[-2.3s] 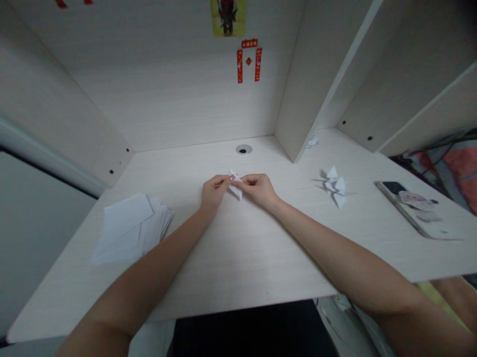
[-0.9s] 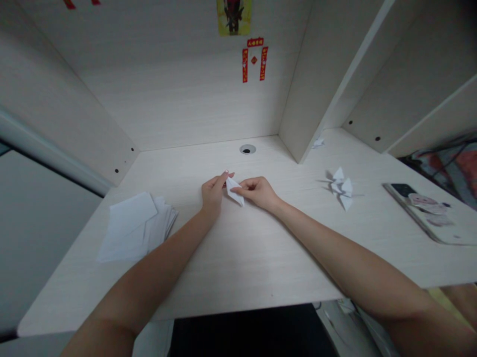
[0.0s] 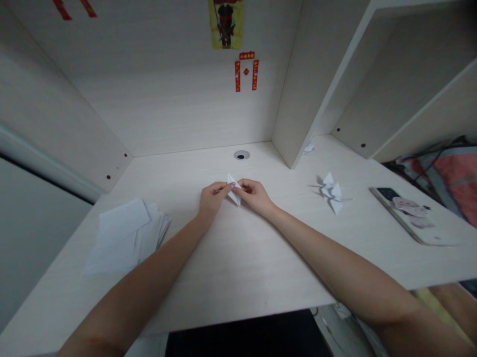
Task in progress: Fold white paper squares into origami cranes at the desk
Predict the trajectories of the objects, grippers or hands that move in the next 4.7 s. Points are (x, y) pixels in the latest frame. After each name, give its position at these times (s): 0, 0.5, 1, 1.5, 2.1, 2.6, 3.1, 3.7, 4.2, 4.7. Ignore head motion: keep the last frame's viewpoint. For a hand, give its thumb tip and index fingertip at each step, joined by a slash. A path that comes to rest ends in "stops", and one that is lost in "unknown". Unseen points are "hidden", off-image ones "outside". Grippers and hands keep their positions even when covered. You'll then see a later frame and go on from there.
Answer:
partly folded white paper crane: (234, 189) (228, 188) (228, 188) (224, 185) (225, 186) (230, 189) (231, 180) stops
left hand: (234, 186)/(234, 188) (228, 181)/(229, 185) (227, 180)/(228, 185) (223, 179)/(225, 182) (222, 179)/(225, 182) (233, 184)/(233, 183) (231, 183)/(224, 172) (231, 185)/(230, 177) (231, 185)/(231, 180) (231, 185)/(232, 184)
right hand: (232, 188)/(234, 193) (230, 190)/(242, 201) (228, 195)/(236, 204) (228, 201)/(226, 198) (228, 207)/(224, 199) (232, 189)/(239, 184) (235, 186)/(235, 176) (234, 187)/(233, 180) stops

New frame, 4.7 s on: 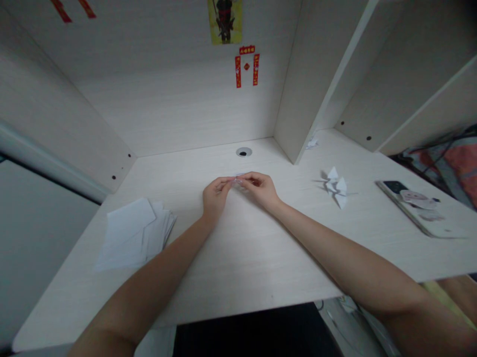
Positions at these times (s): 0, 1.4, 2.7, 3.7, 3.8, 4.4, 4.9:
left hand: (234, 182)/(235, 180) (236, 183)/(236, 179) (236, 183)/(234, 181) (234, 182)/(231, 178) (233, 181)/(231, 178) (236, 182)/(230, 172) (235, 181)/(231, 174)

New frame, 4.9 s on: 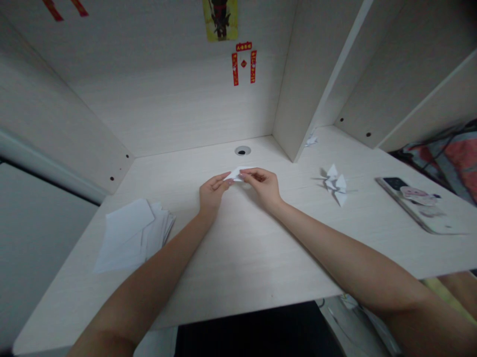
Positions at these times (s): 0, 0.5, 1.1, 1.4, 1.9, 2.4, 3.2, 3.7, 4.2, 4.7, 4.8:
left hand: (233, 181)/(230, 173) (233, 181)/(229, 173) (235, 182)/(230, 173) (235, 182)/(230, 173) (236, 182)/(230, 173) (236, 183)/(229, 171) (236, 182)/(228, 169) (236, 183)/(228, 168) (239, 183)/(236, 179) (240, 184)/(237, 186) (240, 184)/(237, 186)
right hand: (241, 175)/(240, 173) (242, 175)/(241, 173) (238, 181)/(239, 176) (238, 180)/(238, 176) (238, 180)/(239, 175) (238, 180)/(239, 175) (242, 176)/(250, 174) (245, 174)/(254, 170) (243, 177)/(250, 159) (239, 180)/(245, 163) (239, 180)/(245, 163)

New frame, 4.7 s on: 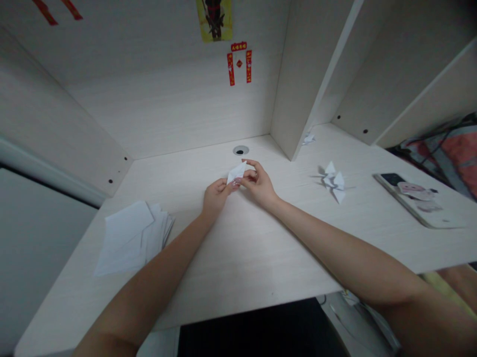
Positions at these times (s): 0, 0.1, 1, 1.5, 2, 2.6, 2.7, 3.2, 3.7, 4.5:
partly folded white paper crane: (238, 173) (237, 173) (238, 175) (238, 184) (231, 177) stops
left hand: (238, 183)/(236, 185) (238, 184)/(236, 186) (240, 184)/(235, 189) (237, 183)/(234, 183) (229, 177)/(208, 164) (231, 181)/(233, 173) (230, 182)/(233, 173) (234, 183)/(235, 175) (237, 183)/(236, 176) (232, 183)/(235, 179)
right hand: (237, 180)/(243, 162) (237, 180)/(243, 162) (241, 175)/(249, 167) (243, 177)/(242, 170) (234, 184)/(234, 178) (234, 182)/(233, 180) (234, 181)/(233, 180) (236, 180)/(235, 180) stops

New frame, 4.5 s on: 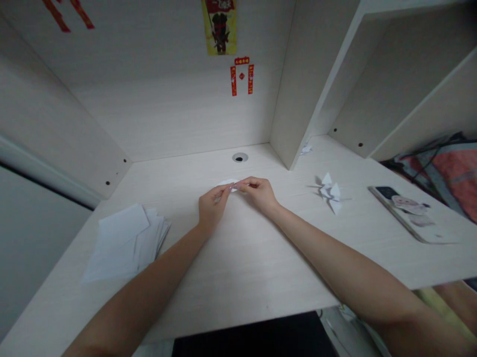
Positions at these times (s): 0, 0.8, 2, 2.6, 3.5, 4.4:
left hand: (231, 190)/(234, 185) (233, 189)/(231, 181) stops
right hand: (236, 186)/(237, 186) (235, 187)/(236, 187) (238, 185)/(238, 182) (239, 183)/(239, 181) (240, 184)/(250, 183) (239, 186)/(249, 182)

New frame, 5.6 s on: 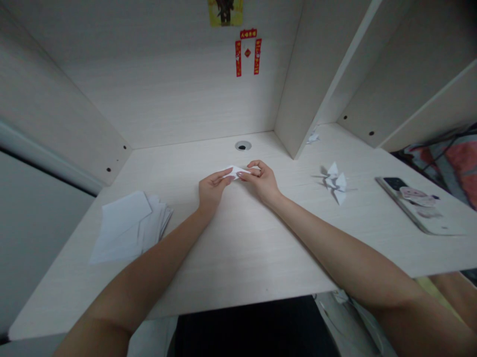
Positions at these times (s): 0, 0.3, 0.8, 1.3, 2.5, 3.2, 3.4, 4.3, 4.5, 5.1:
left hand: (236, 178)/(232, 170) (237, 179)/(227, 173) (237, 179)/(219, 174) (236, 178)/(221, 173) (236, 177)/(220, 157) (236, 179)/(235, 172) (235, 179)/(235, 172) (233, 177)/(232, 171) stops
right hand: (240, 174)/(249, 168) (240, 174)/(251, 170) (239, 175)/(256, 173) (240, 173)/(257, 172) (242, 173)/(238, 172) (236, 179)/(236, 177) (236, 178)/(236, 177) (237, 176)/(237, 175) (237, 175)/(236, 175) (238, 175)/(238, 171)

